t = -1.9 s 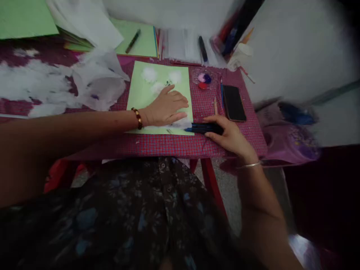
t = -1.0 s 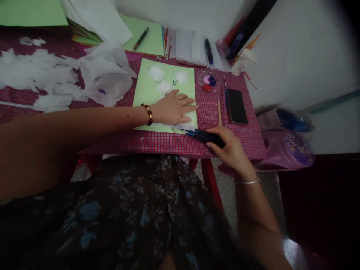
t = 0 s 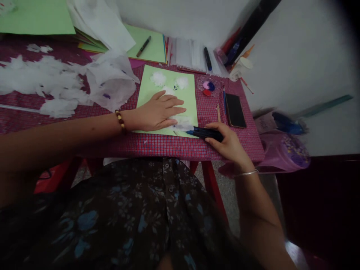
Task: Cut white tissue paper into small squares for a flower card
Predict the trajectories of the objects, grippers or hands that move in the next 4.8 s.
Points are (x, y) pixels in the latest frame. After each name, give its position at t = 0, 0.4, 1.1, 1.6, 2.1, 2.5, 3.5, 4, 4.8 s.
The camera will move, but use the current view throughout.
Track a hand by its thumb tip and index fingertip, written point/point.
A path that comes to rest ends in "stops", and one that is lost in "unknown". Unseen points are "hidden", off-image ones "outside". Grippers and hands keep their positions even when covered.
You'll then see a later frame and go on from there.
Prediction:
blue and black utility knife: (204, 133) (212, 134) (207, 132) (206, 131) (207, 130) (206, 131) (206, 132) (207, 131) (192, 129)
white tissue paper strip: (179, 125) (173, 123) (170, 121) (163, 124) (165, 123) (161, 125) (177, 124) (166, 125) (166, 125)
left hand: (176, 122)/(184, 113) (157, 111)/(153, 109) (151, 119)/(146, 118) (143, 124)/(144, 119) (158, 117)/(159, 115) (170, 118)/(165, 120) (166, 125)/(168, 124) (172, 121)/(178, 118) (170, 121)/(179, 116)
right hand: (207, 139)/(205, 127) (216, 140)/(215, 129) (211, 139)/(208, 129) (211, 138)/(206, 131) (213, 136)/(209, 130) (212, 137)/(208, 131) (212, 138)/(208, 131) (213, 138)/(208, 131) (197, 133)/(192, 126)

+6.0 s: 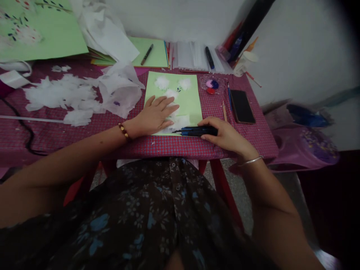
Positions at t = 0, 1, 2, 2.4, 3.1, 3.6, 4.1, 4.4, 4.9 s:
blue and black utility knife: (197, 131) (197, 137) (193, 133) (187, 132) (185, 132) (185, 137) (188, 143) (194, 141) (188, 136)
left hand: (173, 122)/(178, 108) (173, 122)/(177, 107) (154, 135)/(156, 117) (153, 134)/(157, 116) (169, 122)/(166, 118) (167, 122)/(165, 112) (166, 121)/(164, 111) (159, 109)/(160, 105) (157, 112)/(158, 103)
right hand: (202, 136)/(197, 127) (203, 142)/(199, 134) (199, 138)/(195, 130) (193, 136)/(188, 129) (190, 137)/(185, 129) (189, 143)/(184, 135) (195, 150)/(191, 140) (200, 147)/(197, 138) (193, 141)/(189, 132)

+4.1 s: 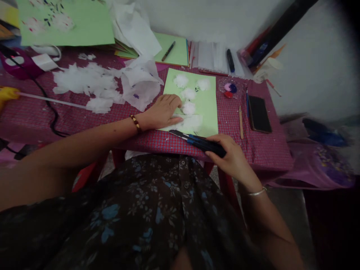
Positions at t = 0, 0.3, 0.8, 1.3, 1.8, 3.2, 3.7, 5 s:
blue and black utility knife: (201, 143) (208, 142) (202, 136) (195, 131) (195, 131) (190, 133) (186, 145) (229, 132)
left hand: (181, 118)/(180, 109) (176, 105)/(177, 102) (173, 108)/(175, 100) (175, 109)/(176, 101) (175, 109)/(176, 102) (180, 112)/(183, 98) (180, 111)/(182, 99) (180, 125)/(176, 123)
right hand: (208, 151)/(205, 141) (213, 149)/(212, 139) (207, 142)/(204, 133) (200, 136)/(196, 128) (199, 136)/(195, 127) (194, 139)/(188, 129) (192, 152)/(187, 144) (232, 141)/(237, 133)

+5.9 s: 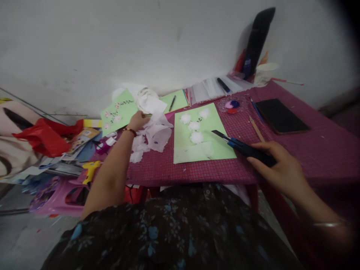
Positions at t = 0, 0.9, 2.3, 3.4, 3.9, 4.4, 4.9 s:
blue and black utility knife: (246, 149) (235, 140) (258, 148) stops
white tissue paper strip: (193, 151) (206, 148) (205, 155) (194, 160) (195, 159) (193, 160) (192, 161)
right hand: (248, 157)/(249, 147) (232, 153)/(224, 146) (212, 160)/(208, 156) (212, 154)/(212, 155) (213, 154)/(210, 150) (211, 154)/(209, 153) (209, 154)/(209, 153)

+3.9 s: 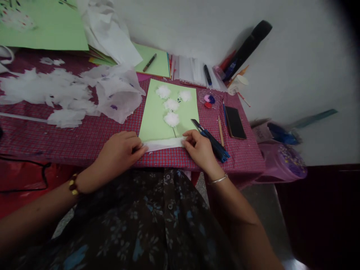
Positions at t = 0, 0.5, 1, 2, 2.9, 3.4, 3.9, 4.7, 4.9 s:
white tissue paper strip: (164, 143) (161, 144) (161, 144) (159, 88) (161, 98) (164, 98) (128, 79) (46, 33) (81, 33)
left hand: (146, 147)/(134, 156) (143, 148)/(142, 140) (145, 148)/(148, 142) (158, 100)/(156, 105) (164, 107)/(161, 113) (163, 114)/(157, 118) unknown
right hand: (184, 142)/(182, 137) (182, 141)/(180, 140) (183, 141)/(182, 140) (174, 79)/(174, 72) (168, 74)/(158, 87) (173, 74)/(166, 86) (209, 46)/(194, 49) (195, 49)/(194, 52) (171, 55)/(169, 59)

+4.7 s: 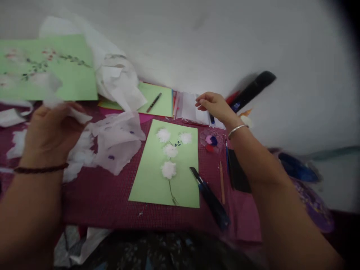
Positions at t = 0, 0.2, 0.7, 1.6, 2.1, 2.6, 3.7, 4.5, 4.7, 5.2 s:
blue and black utility knife: (211, 200) (211, 200) (211, 200) (205, 186) (175, 184) (171, 181) stops
white tissue paper strip: (63, 106) (83, 111) (142, 220) (96, 89) (132, 130) (134, 133) (137, 137) (140, 139) (142, 140) (138, 138)
left hand: (80, 105)/(80, 109) (109, 130)/(108, 137) (129, 187)/(139, 190) (135, 129)/(137, 127) (136, 125)/(133, 130) (139, 129)/(134, 133) (144, 137)/(147, 140) (146, 139)/(151, 141) (148, 141)/(152, 145) (150, 153)/(150, 151)
right hand: (200, 100)/(198, 101) (175, 108)/(173, 110) (134, 134)/(135, 132) (213, 201)/(211, 183) (173, 181)/(165, 164) (170, 178)/(163, 164) (171, 177)/(164, 163) (171, 176)/(165, 161) (171, 177)/(165, 161) (168, 177)/(163, 164)

